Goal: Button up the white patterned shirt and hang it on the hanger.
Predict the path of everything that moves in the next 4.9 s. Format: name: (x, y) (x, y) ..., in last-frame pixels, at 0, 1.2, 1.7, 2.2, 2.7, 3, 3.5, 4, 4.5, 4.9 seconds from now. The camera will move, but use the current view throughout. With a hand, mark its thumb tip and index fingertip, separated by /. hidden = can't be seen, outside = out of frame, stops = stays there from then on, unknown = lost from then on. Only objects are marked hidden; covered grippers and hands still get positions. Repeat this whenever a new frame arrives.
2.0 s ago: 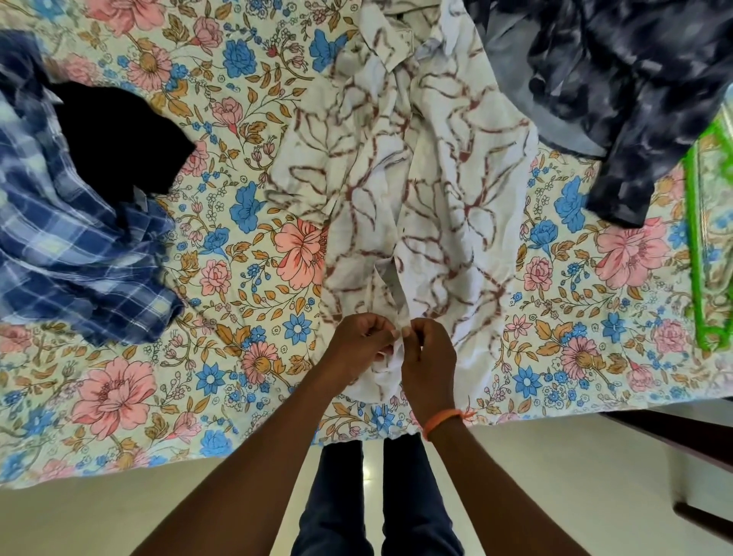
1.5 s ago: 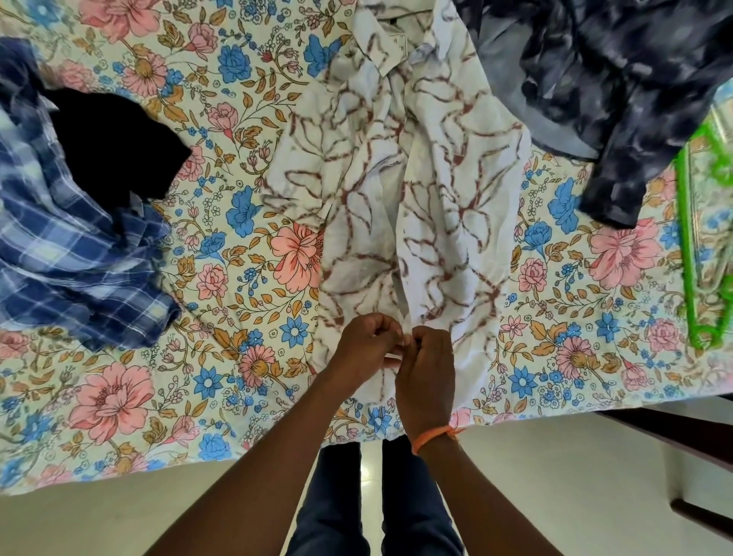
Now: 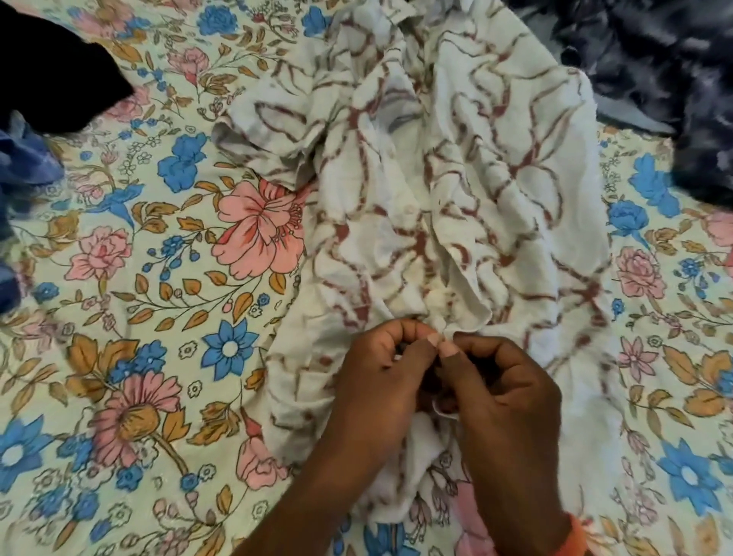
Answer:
white shirt with brown pattern: (441, 229) (436, 247) (444, 253) (443, 265) (447, 274) (452, 267) (448, 267) (446, 270) (440, 259) (444, 246)
left hand: (434, 335)/(447, 351) (422, 345)/(432, 347) (441, 394)/(446, 385) (441, 390)/(447, 384) (434, 406)/(450, 407) (445, 375)/(458, 386) (433, 371)/(473, 384) (443, 378)/(461, 393) (472, 416)/(462, 410) (409, 354)/(426, 340)
right hand: (449, 342)/(444, 351) (427, 359)/(435, 354) (452, 403)/(454, 386) (450, 407)/(448, 384) (445, 413)/(438, 395) (456, 404)/(455, 381) (449, 405)/(450, 385) (459, 408)/(466, 391) (442, 355)/(456, 332) (473, 335)/(465, 329)

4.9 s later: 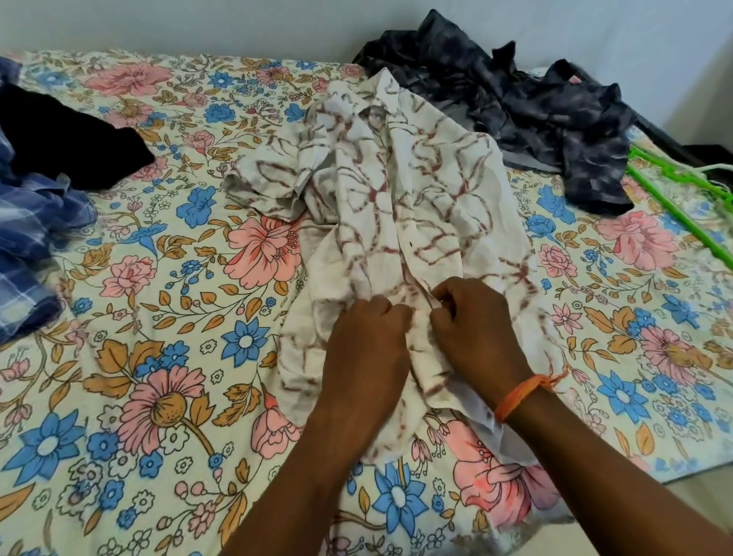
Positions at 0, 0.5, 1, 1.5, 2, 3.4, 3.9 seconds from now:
white shirt with brown pattern: (410, 241) (417, 240) (419, 225) (423, 210) (433, 198) (424, 206) (420, 212)
left hand: (395, 327)/(407, 315) (420, 305)/(417, 306) (411, 306)/(413, 312) (446, 312)/(444, 326) (437, 299)/(443, 317) (445, 296)/(439, 315) (432, 312)/(437, 318)
right hand: (442, 307)/(435, 306) (433, 309)/(434, 319) (423, 314)/(426, 320) (456, 314)/(454, 323) (473, 296)/(472, 306) (445, 321)/(434, 320) (436, 311)/(437, 309)

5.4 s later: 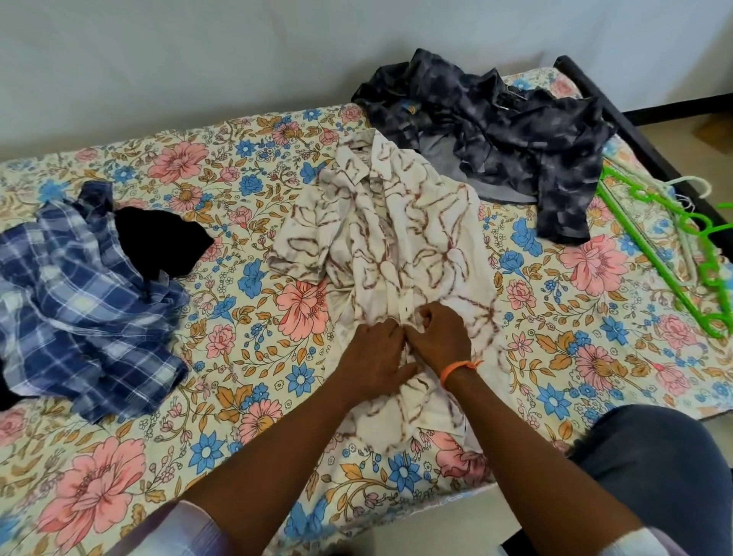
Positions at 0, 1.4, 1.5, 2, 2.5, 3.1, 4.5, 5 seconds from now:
left hand: (419, 362)/(399, 343) (394, 314)/(400, 324) (395, 316)/(398, 328) (405, 327)/(408, 334) (409, 332)/(410, 342) (406, 333)/(405, 344) stops
right hand: (402, 326)/(420, 314) (416, 312)/(427, 311) (418, 311)/(427, 311) (422, 326)/(419, 329) (425, 333)/(418, 339) (419, 340)/(416, 332) (406, 340)/(409, 329) (409, 338)/(414, 327)

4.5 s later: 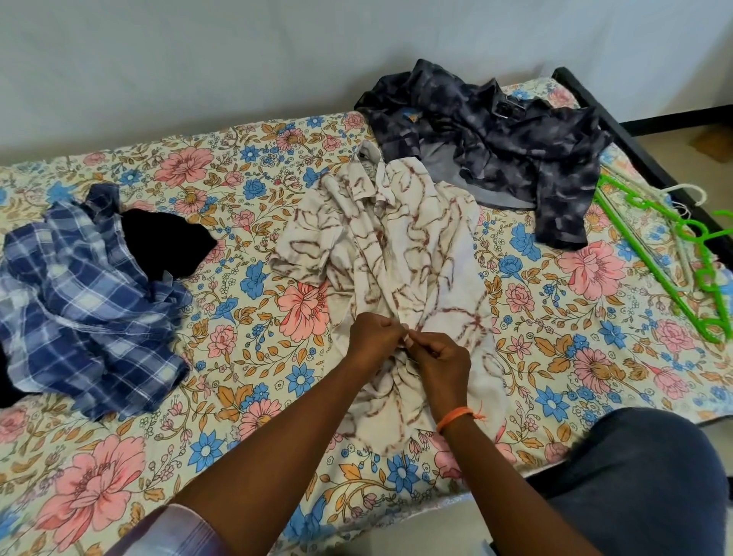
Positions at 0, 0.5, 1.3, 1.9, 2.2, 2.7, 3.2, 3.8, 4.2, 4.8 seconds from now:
left hand: (405, 328)/(406, 337) (403, 330)/(406, 340) (403, 331)/(398, 338) (392, 303)/(390, 294) (397, 288)/(389, 302) (404, 297)/(405, 309) (412, 331)/(415, 338) (409, 332)/(416, 335) (415, 325)/(413, 336) (409, 324)/(411, 327)
right hand: (406, 341)/(408, 329) (409, 339)/(414, 328) (432, 323)/(430, 311) (416, 306)/(414, 301) (422, 300)/(419, 302) (422, 297)/(422, 304) (424, 334)/(419, 332) (417, 337)/(414, 330) (413, 338)/(410, 333) (412, 331)/(417, 327)

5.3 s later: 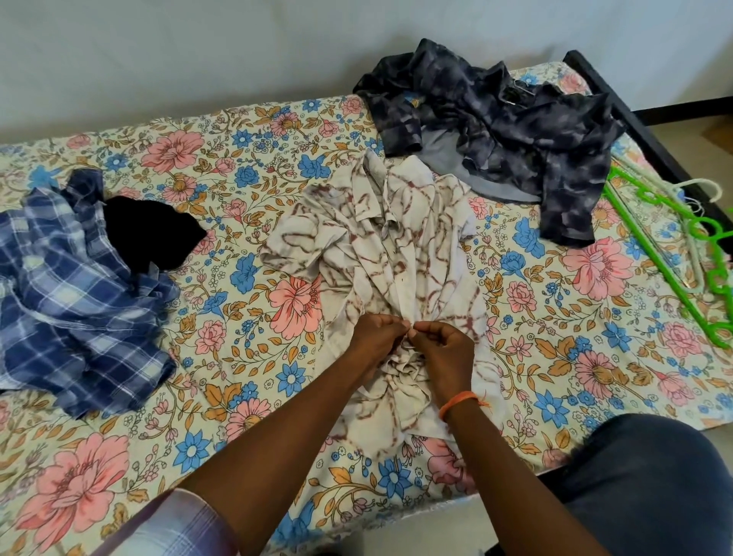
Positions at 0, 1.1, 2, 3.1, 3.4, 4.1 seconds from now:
left hand: (407, 323)/(411, 329) (405, 318)/(410, 334) (378, 280)/(381, 282) (412, 315)/(412, 329) (409, 340)/(413, 348) (411, 335)/(417, 341)
right hand: (410, 334)/(415, 327) (413, 328)/(412, 327) (415, 295)/(415, 292) (421, 318)/(420, 319) (417, 344)/(413, 343) (425, 339)/(421, 339)

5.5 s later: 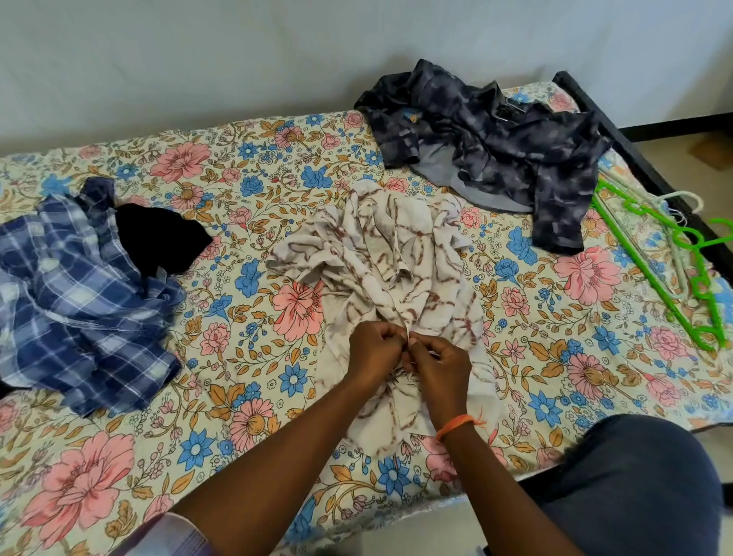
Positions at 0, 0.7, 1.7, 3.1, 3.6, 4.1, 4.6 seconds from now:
left hand: (400, 337)/(410, 342) (407, 331)/(408, 339) (407, 329)/(405, 344) (393, 300)/(398, 308) (415, 297)/(418, 305) (411, 306)/(417, 319) (412, 297)/(411, 310)
right hand: (414, 341)/(410, 336) (412, 342)/(410, 333) (414, 339)/(416, 339) (418, 300)/(418, 301) (428, 293)/(428, 303) (425, 309)/(425, 307) (423, 308)/(420, 299)

